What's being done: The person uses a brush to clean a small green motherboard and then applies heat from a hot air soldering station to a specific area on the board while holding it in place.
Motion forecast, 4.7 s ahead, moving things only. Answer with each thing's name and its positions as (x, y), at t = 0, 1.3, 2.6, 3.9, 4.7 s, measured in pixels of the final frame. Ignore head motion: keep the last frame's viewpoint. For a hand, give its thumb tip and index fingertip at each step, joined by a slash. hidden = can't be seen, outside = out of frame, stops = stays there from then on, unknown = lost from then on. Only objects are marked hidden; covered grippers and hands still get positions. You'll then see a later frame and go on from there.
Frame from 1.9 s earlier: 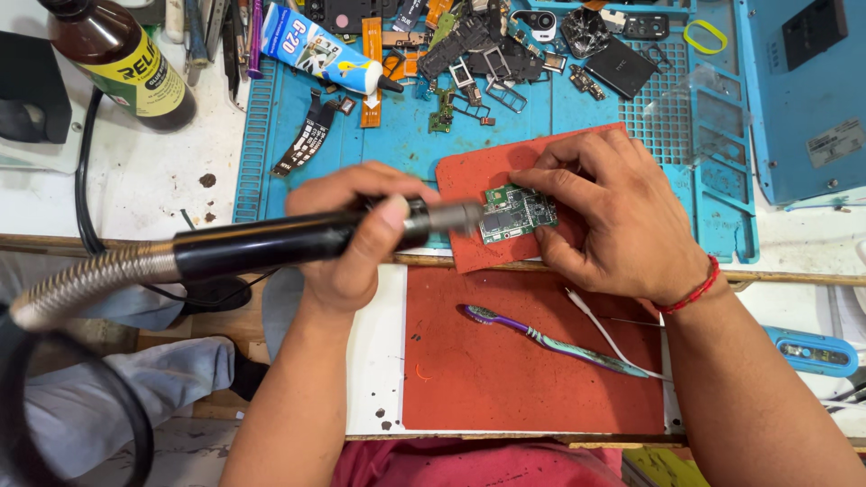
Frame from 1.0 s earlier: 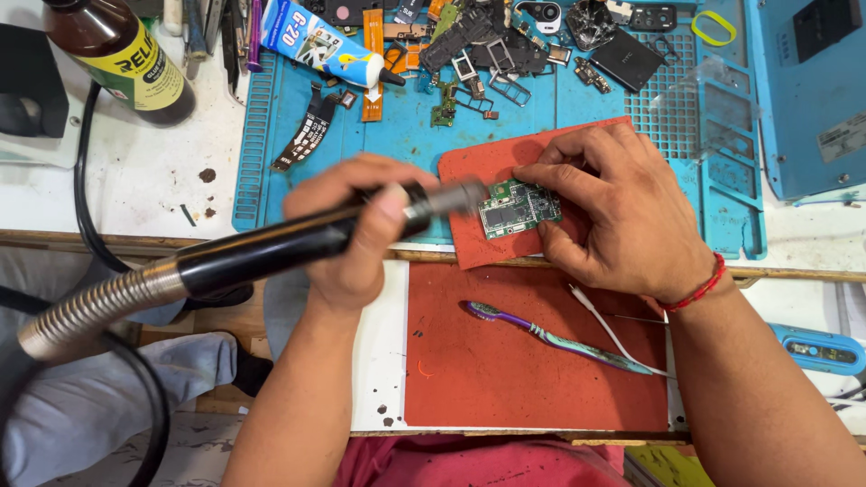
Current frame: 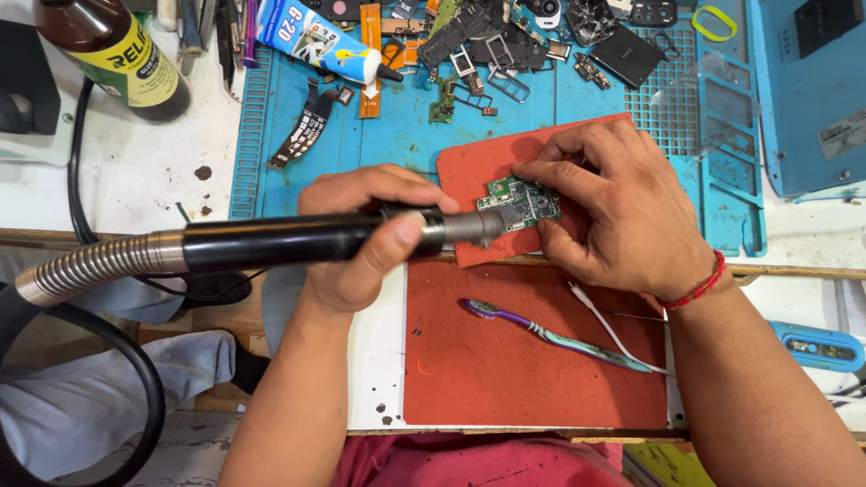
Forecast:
black hot air gun handpiece: (291, 239) (276, 238) (275, 234) (276, 243) (265, 244)
left hand: (409, 216)/(425, 193) (387, 208)/(408, 190) (355, 184)/(376, 168) (384, 215)/(406, 192) (381, 208)/(401, 194)

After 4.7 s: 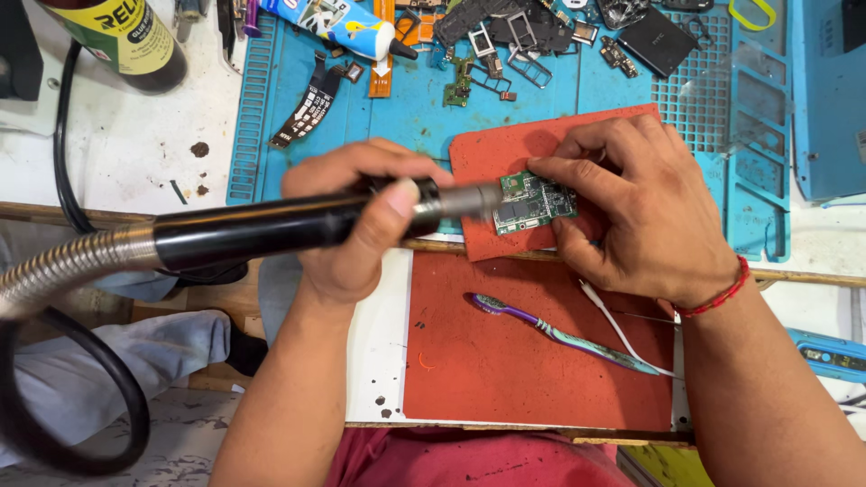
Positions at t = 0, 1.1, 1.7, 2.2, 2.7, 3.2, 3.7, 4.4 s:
black hot air gun handpiece: (277, 226) (280, 226) (289, 222) (296, 234) (304, 238) (301, 236) (290, 233) (279, 224)
left hand: (400, 193)/(421, 178) (403, 191)/(422, 173) (414, 194)/(430, 175) (421, 200)/(434, 180) (425, 199)/(435, 175) (429, 210)/(440, 182) (411, 198)/(428, 178) (396, 180)/(410, 165)

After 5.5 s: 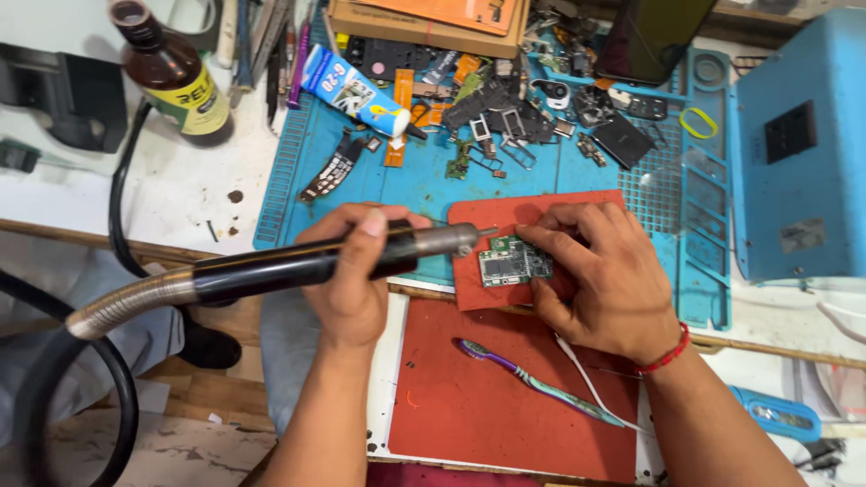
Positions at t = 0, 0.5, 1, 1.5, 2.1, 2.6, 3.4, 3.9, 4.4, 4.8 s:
black hot air gun handpiece: (291, 265) (312, 301) (316, 309) (305, 309) (301, 306) (318, 331) (325, 324) (329, 324) (339, 326) (326, 314)
left hand: (368, 222)/(393, 224) (414, 279)/(422, 261) (407, 285)/(422, 266) (399, 280)/(413, 261) (397, 276)/(415, 261) (408, 290)/(417, 266) (416, 284)/(420, 263) (428, 298)/(431, 269) (438, 301)/(438, 274) (408, 267)/(412, 245)

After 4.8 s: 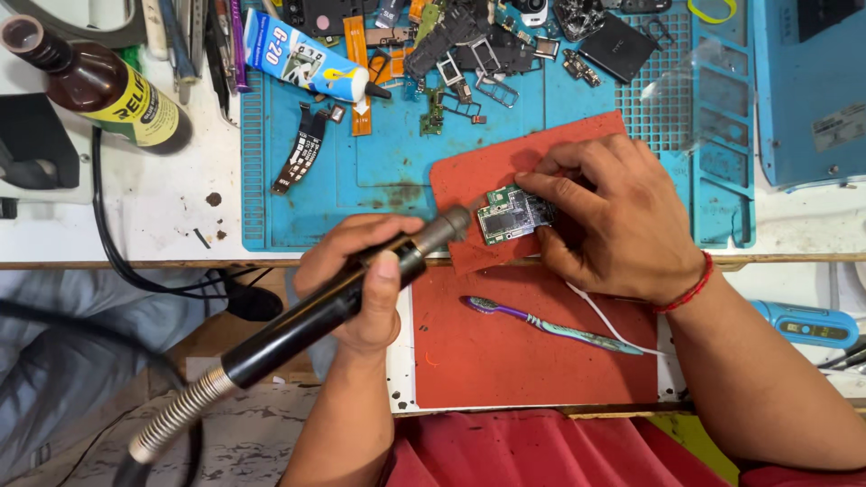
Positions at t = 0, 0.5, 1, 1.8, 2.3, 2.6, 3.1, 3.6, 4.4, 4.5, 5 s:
left hand: (389, 255)/(391, 225) (398, 259)/(399, 230) (400, 257)/(400, 229) (422, 290)/(426, 258) (423, 278)/(425, 246) (422, 291)/(433, 255) (414, 275)/(419, 246) (423, 280)/(426, 251) (399, 266)/(406, 241) (397, 257)/(395, 234) (401, 265)/(403, 239)

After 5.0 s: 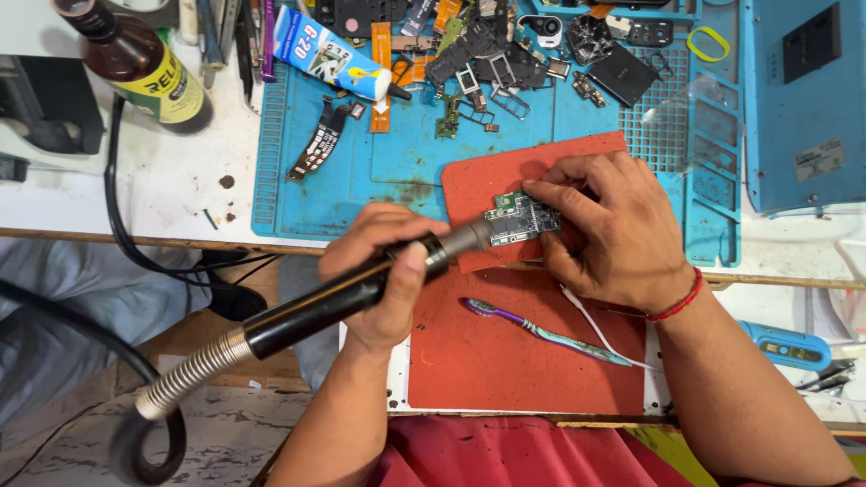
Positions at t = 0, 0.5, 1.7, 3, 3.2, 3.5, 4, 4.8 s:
black hot air gun handpiece: (332, 302) (345, 301) (329, 303) (341, 300) (340, 304) (354, 301) (341, 303) (342, 306)
left hand: (424, 252)/(426, 229) (433, 250)/(434, 228) (406, 243)/(415, 222) (422, 244)/(417, 214) (430, 250)/(431, 223) (440, 247)/(435, 223) (432, 254)/(433, 231) (440, 264)/(440, 240)

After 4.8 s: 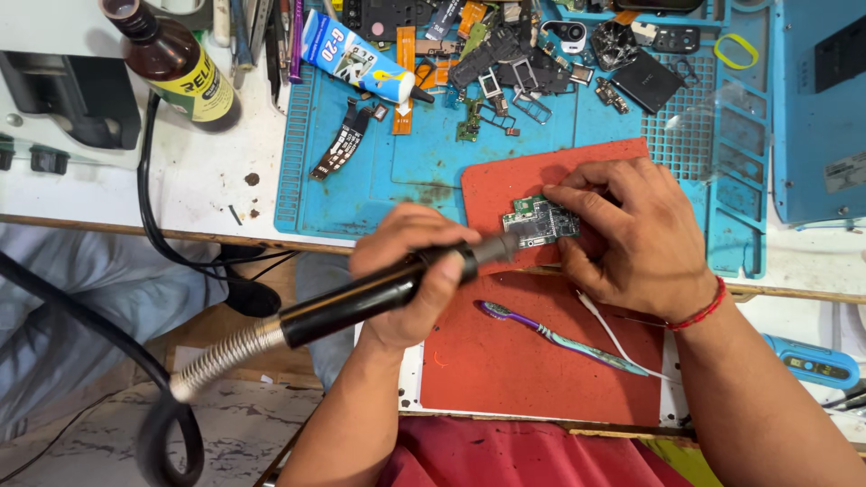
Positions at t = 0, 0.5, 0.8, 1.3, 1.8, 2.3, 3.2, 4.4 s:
black hot air gun handpiece: (363, 299) (354, 287) (365, 288) (349, 291) (346, 287) (340, 291) (350, 294) (355, 291)
left hand: (460, 261)/(460, 238) (451, 245)/(453, 227) (461, 264)/(466, 237) (442, 254)/(448, 231) (447, 262)/(456, 241) (432, 251)/(441, 234) (450, 262)/(456, 241) (442, 244)/(444, 223)
right hand: (566, 245)/(548, 191) (568, 243)/(550, 189) (567, 242)/(549, 189) (570, 234)/(555, 183) (537, 258)/(536, 189) (557, 246)/(541, 185) stops

